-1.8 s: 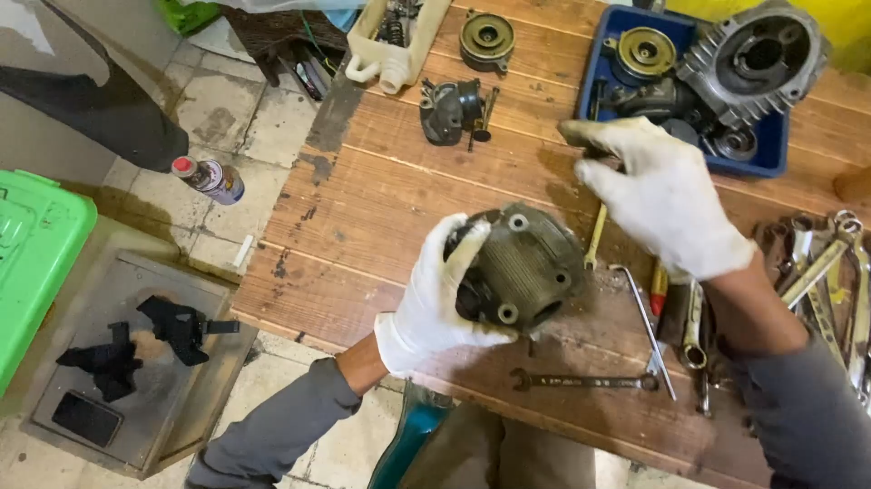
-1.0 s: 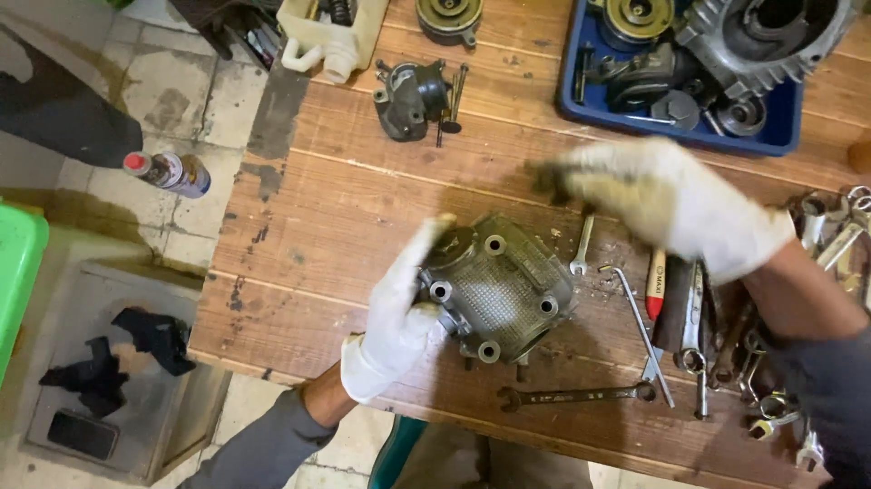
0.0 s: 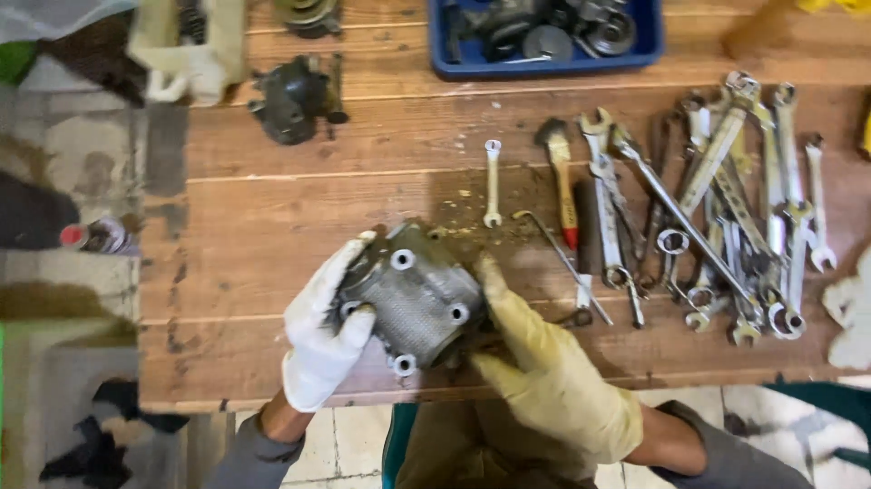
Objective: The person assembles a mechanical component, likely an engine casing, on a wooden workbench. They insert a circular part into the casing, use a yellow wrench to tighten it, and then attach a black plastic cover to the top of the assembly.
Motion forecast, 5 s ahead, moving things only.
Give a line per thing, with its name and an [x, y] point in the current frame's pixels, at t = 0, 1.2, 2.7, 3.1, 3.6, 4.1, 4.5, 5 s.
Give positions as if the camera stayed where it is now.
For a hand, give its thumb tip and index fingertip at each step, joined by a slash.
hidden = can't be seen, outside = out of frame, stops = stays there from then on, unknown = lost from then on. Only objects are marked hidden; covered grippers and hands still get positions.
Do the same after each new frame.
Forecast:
gray metal engine casing: [408, 296] [406, 281] [416, 274] stops
round metal screw cap: hidden hidden [270, 85] [270, 85] [272, 76] [274, 67] [213, 98] [452, 429]
black elbow intake pipe: [290, 99] [290, 99] [325, 108] [318, 110] stops
left hand: [369, 311]/[356, 249] [365, 288]/[342, 230] [334, 135]/[277, 92] [242, 99]/[194, 56] [253, 90]/[302, 61] [269, 96]/[270, 25] [260, 139]/[190, 33] [463, 474]/[456, 397]
right hand: [483, 359]/[487, 275] [429, 378]/[483, 293] [439, 380]/[444, 354] [439, 378]/[446, 359] [438, 384]/[448, 373] [437, 383]/[443, 359] [444, 394]/[465, 392] [444, 466]/[478, 410]

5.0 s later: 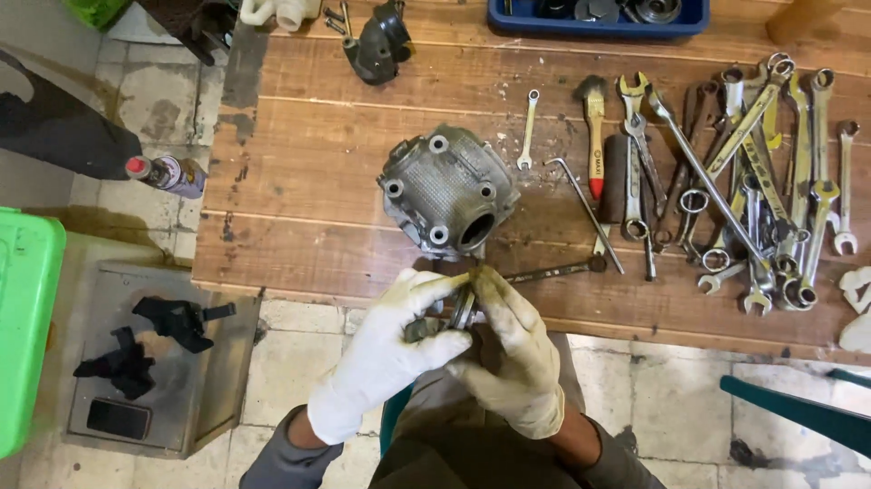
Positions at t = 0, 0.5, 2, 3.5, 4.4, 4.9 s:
round metal screw cap: [461, 307] [479, 310] [485, 235] stops
left hand: [466, 340]/[469, 279] [484, 340]/[484, 295] [466, 253]/[411, 160] [467, 250]/[413, 161] [414, 243]/[407, 170] [415, 240]/[407, 170]
right hand: [448, 346]/[487, 289] [471, 341]/[498, 280] [463, 262]/[497, 207] [468, 253]/[492, 199] [454, 254]/[491, 197] [450, 255]/[492, 200]

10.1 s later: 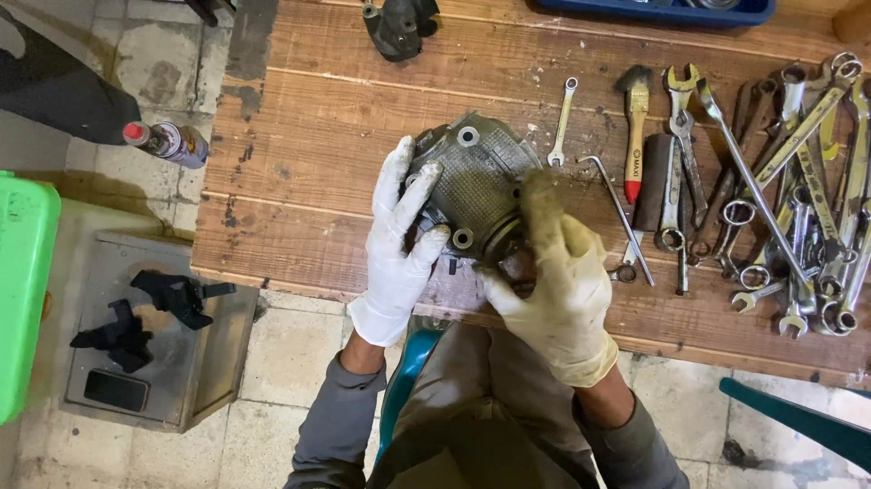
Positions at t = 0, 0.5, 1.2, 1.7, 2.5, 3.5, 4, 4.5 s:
right hand: [479, 262]/[537, 205] [480, 260]/[532, 203] [476, 258]/[545, 194] [483, 268]/[535, 200] [479, 255]/[552, 189] [475, 253]/[558, 190] [482, 260]/[554, 193] [477, 252]/[555, 179]

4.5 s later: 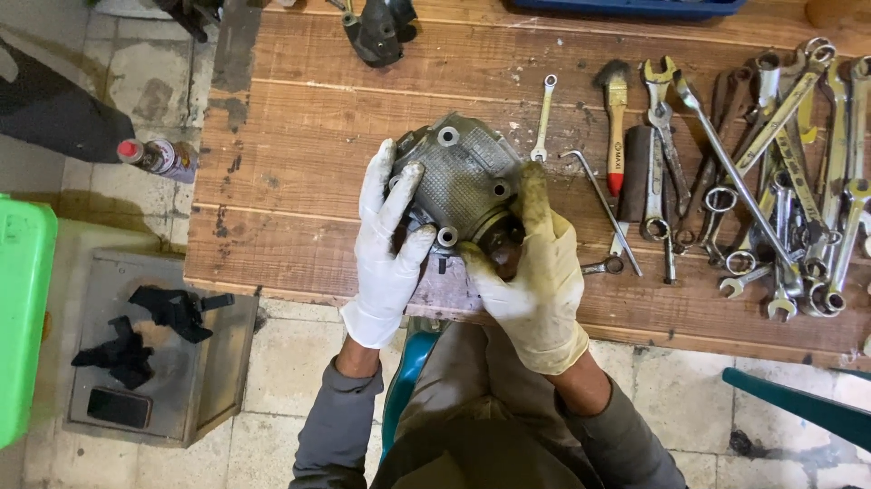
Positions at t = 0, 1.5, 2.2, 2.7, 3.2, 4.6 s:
gray metal engine casing: [457, 181] [452, 145] [466, 117] [453, 116] stops
round metal screw cap: [495, 232] [455, 201] [456, 177] stops
left hand: [432, 229]/[416, 167] [465, 221]/[414, 98] [455, 200]/[431, 70] [449, 206]/[401, 91] [461, 209]/[455, 160] [457, 209]/[409, 84]
right hand: [461, 249]/[533, 174] [632, 283]/[612, 269] [613, 265]/[599, 256] [605, 259]/[592, 259] [605, 257]/[597, 252] [729, 175]/[754, 129]

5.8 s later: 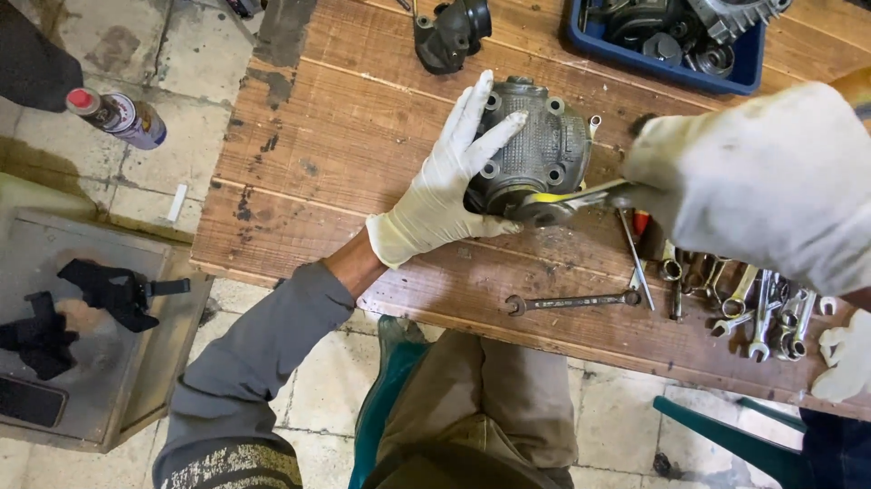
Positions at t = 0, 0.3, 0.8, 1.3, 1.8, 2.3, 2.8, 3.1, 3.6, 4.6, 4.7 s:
large shiny yellowish wrench: [667, 177] [660, 107] [691, 153] [683, 209] [688, 202] [670, 240] [736, 196] [732, 137] [705, 82] [772, 143] [777, 149]
right hand: [641, 168]/[682, 194] [634, 124]/[671, 151] [633, 169]/[630, 179] [622, 207]/[625, 222] [607, 204]/[642, 227] [603, 234]/[619, 248] [671, 190]/[691, 182] [644, 137]/[668, 166] [635, 134]/[643, 136] [674, 183]/[679, 199] [668, 176]/[673, 200]

